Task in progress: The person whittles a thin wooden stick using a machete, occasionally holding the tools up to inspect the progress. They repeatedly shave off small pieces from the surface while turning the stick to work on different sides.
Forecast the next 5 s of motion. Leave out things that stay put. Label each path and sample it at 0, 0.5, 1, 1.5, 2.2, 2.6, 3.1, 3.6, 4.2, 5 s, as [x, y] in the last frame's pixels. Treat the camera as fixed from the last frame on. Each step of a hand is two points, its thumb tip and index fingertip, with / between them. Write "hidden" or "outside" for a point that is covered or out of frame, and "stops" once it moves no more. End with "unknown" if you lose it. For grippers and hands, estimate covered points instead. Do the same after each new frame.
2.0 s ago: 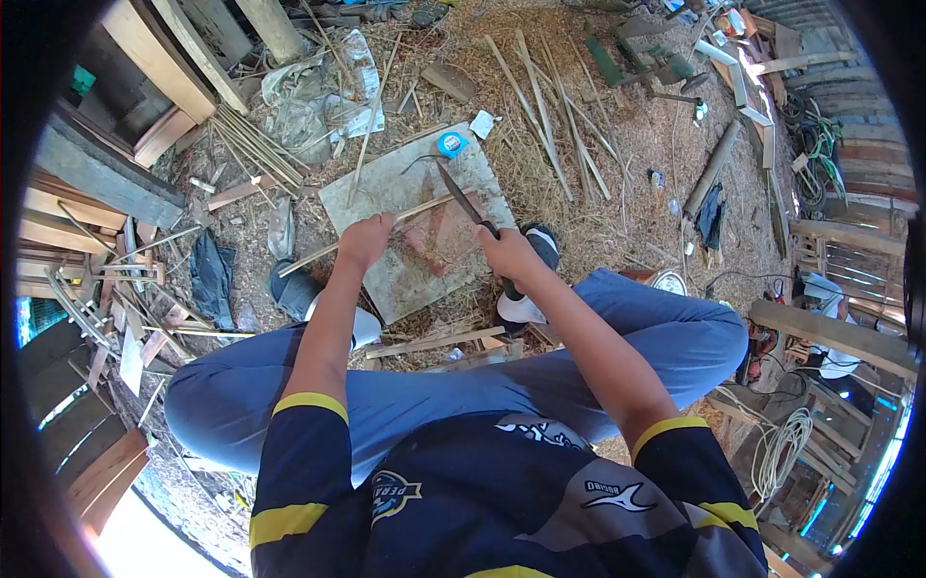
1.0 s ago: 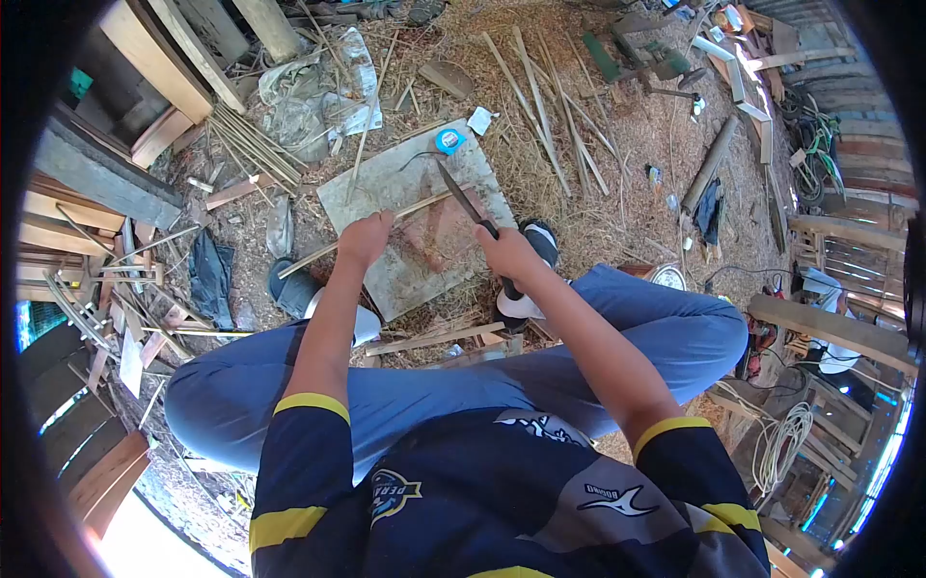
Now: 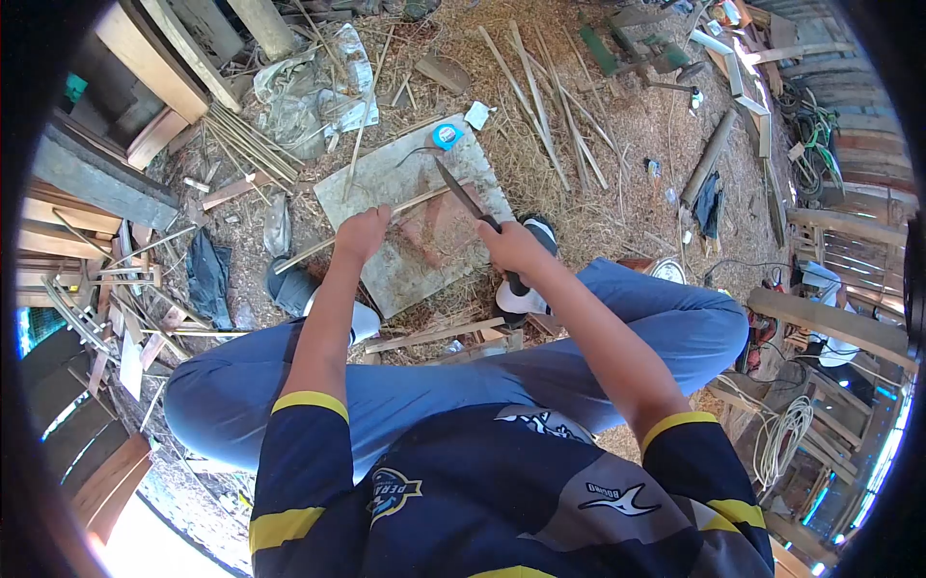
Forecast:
machete with black handle: [475, 210] [475, 213] [473, 214] [521, 176] [498, 153] stops
long thin wooden stick: [376, 218] [376, 219] [378, 217] [366, 213] [342, 204] [359, 187] [309, 155] [305, 158] [266, 121] [288, 208]
shorter thin wooden stick: [362, 227] [362, 227] [362, 226] [350, 223] [323, 211] [271, 230] [274, 249] [205, 169] hidden hidden
left hand: [379, 223]/[379, 217] [379, 224]/[379, 217] [379, 224]/[379, 219] [368, 215]/[361, 212] [347, 205]/[340, 200] [298, 190]/[292, 184] [261, 222]/[266, 225] [208, 161]/[203, 162] [302, 129]/[304, 114] [340, 191]/[334, 190]
right hand: [478, 225]/[491, 252] [479, 231]/[491, 255] [474, 232]/[488, 252] [517, 193]/[529, 201] [464, 174]/[467, 153] [449, 195]/[453, 187] [391, 212]/[396, 208] [386, 212]/[391, 210] [395, 150]/[399, 145] [462, 193]/[464, 186]

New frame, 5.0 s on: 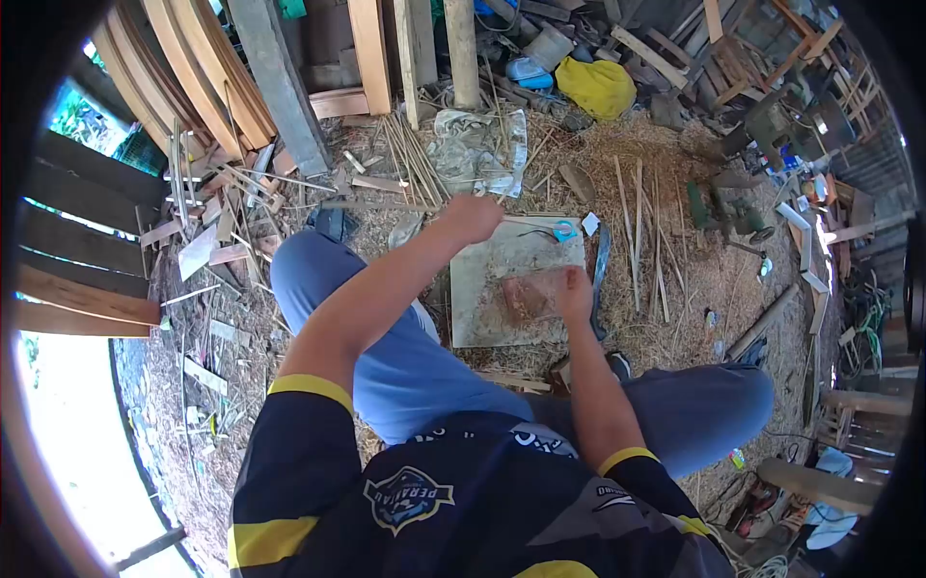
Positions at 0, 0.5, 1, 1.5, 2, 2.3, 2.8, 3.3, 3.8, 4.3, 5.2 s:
machete with black handle: [599, 279] [599, 279] [602, 269] [598, 276] [639, 280] [661, 268] [630, 258] [564, 266] [562, 264] [558, 269] [558, 277]
long thin wooden stick: [449, 212] [485, 250] [506, 254] [532, 254] [535, 248] [532, 208] [519, 204] [501, 264] stops
left hand: [492, 221]/[485, 220] [511, 254]/[507, 250] [522, 256]/[516, 255] [535, 255]/[533, 252] [555, 256]/[551, 249] [568, 225]/[564, 214] [545, 215]/[538, 208] [529, 265]/[526, 261] [524, 270]/[528, 263] stops
right hand: [563, 273]/[566, 269] [578, 303]/[593, 293] [587, 316]/[601, 308] [583, 307]/[598, 306] [621, 299]/[613, 315] [643, 291]/[630, 305] [614, 288]/[603, 304] [562, 296]/[564, 310] [558, 291]/[560, 305] [554, 299]/[556, 315] [555, 305]/[558, 320]

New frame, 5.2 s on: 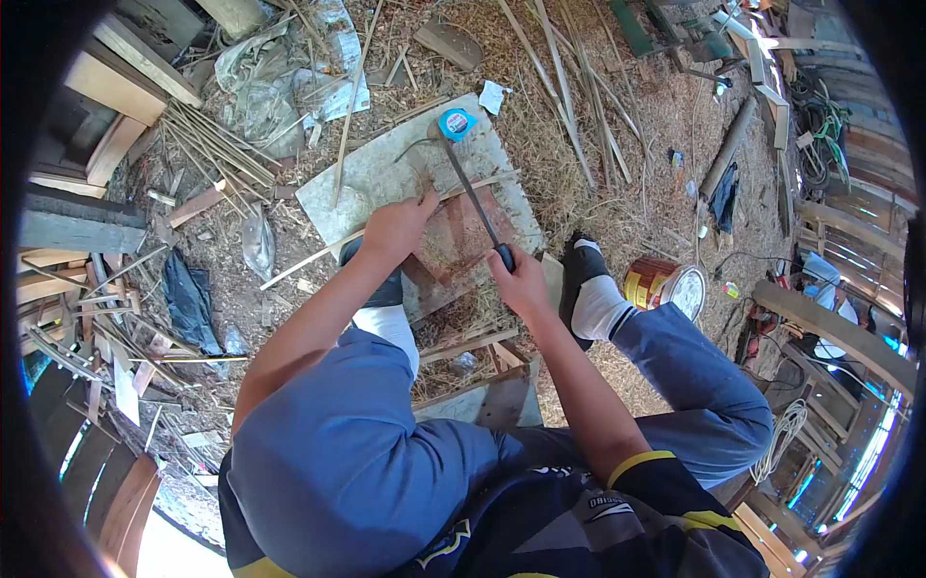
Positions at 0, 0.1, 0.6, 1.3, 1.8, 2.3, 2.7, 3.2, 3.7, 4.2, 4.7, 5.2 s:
left hand: [417, 219]/[425, 203] [417, 220]/[425, 203] [422, 213]/[421, 202] [415, 219]/[428, 200] [428, 209]/[419, 201] [428, 215]/[418, 211] [429, 215]/[419, 213] [432, 211]/[419, 212] [434, 210]/[423, 211] [426, 218]/[422, 214] [434, 212]/[423, 210] [429, 218]/[424, 213]
right hand: [488, 253]/[500, 263] [488, 253]/[500, 264] [478, 236]/[491, 252] [492, 261]/[502, 272] [480, 236]/[493, 254] [480, 241]/[495, 257] [492, 265]/[502, 281] [481, 243]/[491, 260] [485, 248]/[495, 265] [484, 245]/[495, 265] [480, 244]/[494, 260] [488, 244]/[493, 259]

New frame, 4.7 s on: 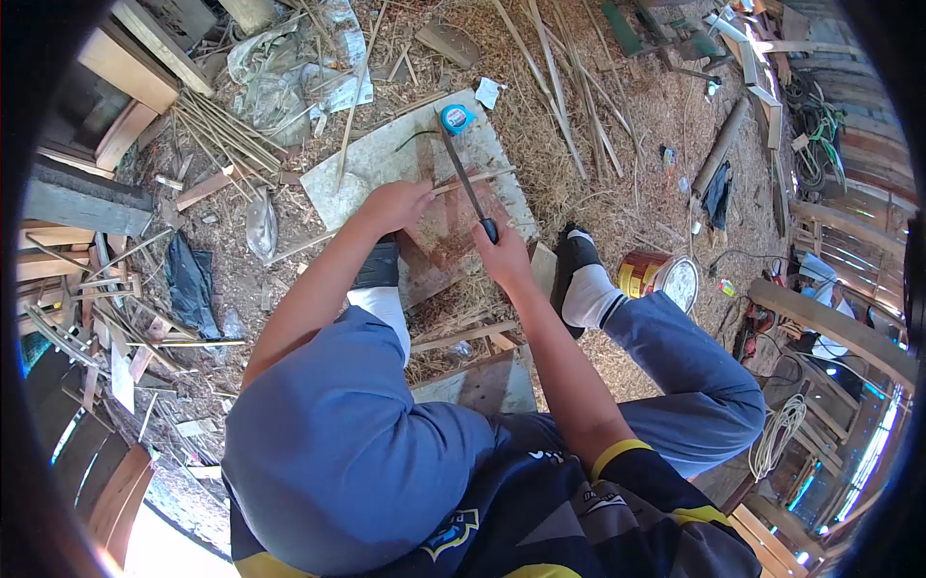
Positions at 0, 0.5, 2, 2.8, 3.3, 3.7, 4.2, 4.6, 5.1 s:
machete with black handle: [467, 184] [476, 175] [469, 188] [472, 194] [475, 202] stops
right hand: [475, 226]/[488, 243] [482, 225]/[487, 241] [476, 232]/[482, 246] [479, 240]/[485, 254] [483, 247]/[493, 263] stops

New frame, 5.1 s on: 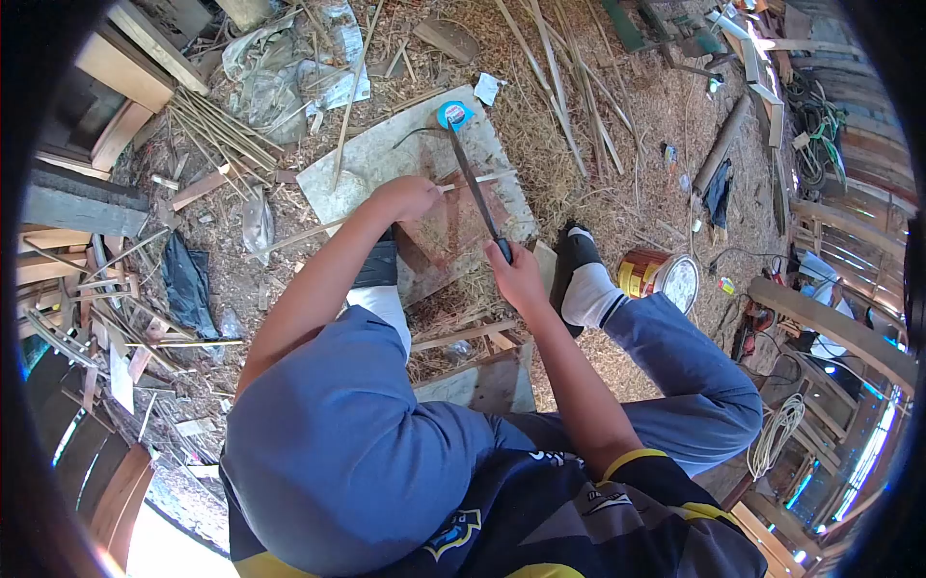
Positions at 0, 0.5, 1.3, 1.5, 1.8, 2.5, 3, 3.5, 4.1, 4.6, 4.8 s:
machete with black handle: [477, 195] [476, 190] [484, 190] [479, 191] [471, 188] [468, 188] [468, 190] [465, 182] [546, 185] [810, 313] [835, 401]
long thin wooden stick: [388, 208] [380, 210] [381, 203] [379, 205] [381, 208] [381, 208] [381, 208] [383, 207] [374, 201] [483, 184] [728, 392]
left hand: [440, 191]/[426, 202] [438, 201]/[430, 200] [430, 196]/[420, 191] [429, 195]/[418, 192] [428, 196]/[417, 194] [430, 196]/[416, 198] [429, 198]/[415, 200] [432, 198]/[418, 197] [425, 180]/[415, 182] [617, 159]/[584, 166] [794, 352]/[748, 365]
right hand: [488, 244]/[495, 265] [484, 234]/[494, 257] [493, 243]/[498, 262] [487, 244]/[494, 264] [481, 238]/[488, 255] [477, 238]/[484, 256] [479, 241]/[485, 254] [472, 230]/[482, 243] [545, 241]/[542, 267] [741, 403]/[713, 403] [774, 468]/[775, 437]

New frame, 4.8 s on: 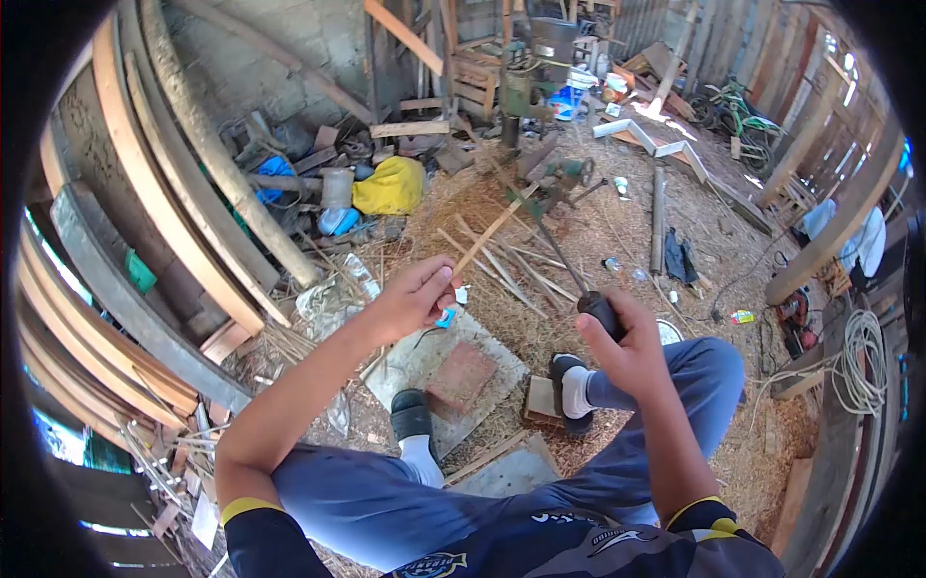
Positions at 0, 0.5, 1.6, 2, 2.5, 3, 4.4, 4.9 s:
machete with black handle: [561, 257] [659, 213] [645, 305] [644, 317] [636, 319] [633, 331] [615, 317] [619, 317]
long thin wooden stick: [431, 293] [615, 279] [649, 303] [640, 316] [649, 316] [651, 320] [639, 309] [645, 309]
left hand: [452, 270]/[456, 288] [628, 269]/[625, 282] [653, 300]/[649, 321] [643, 319]/[639, 328] [651, 322]/[651, 324] [648, 334]/[650, 331] [641, 316]/[636, 316] [645, 316]/[638, 316]
right hand: [575, 321]/[586, 315] [713, 302]/[726, 288] [696, 340]/[702, 322] [697, 342]/[703, 324] [690, 334]/[696, 320] [689, 321]/[694, 314] [678, 330]/[677, 316] [678, 327]/[678, 314]

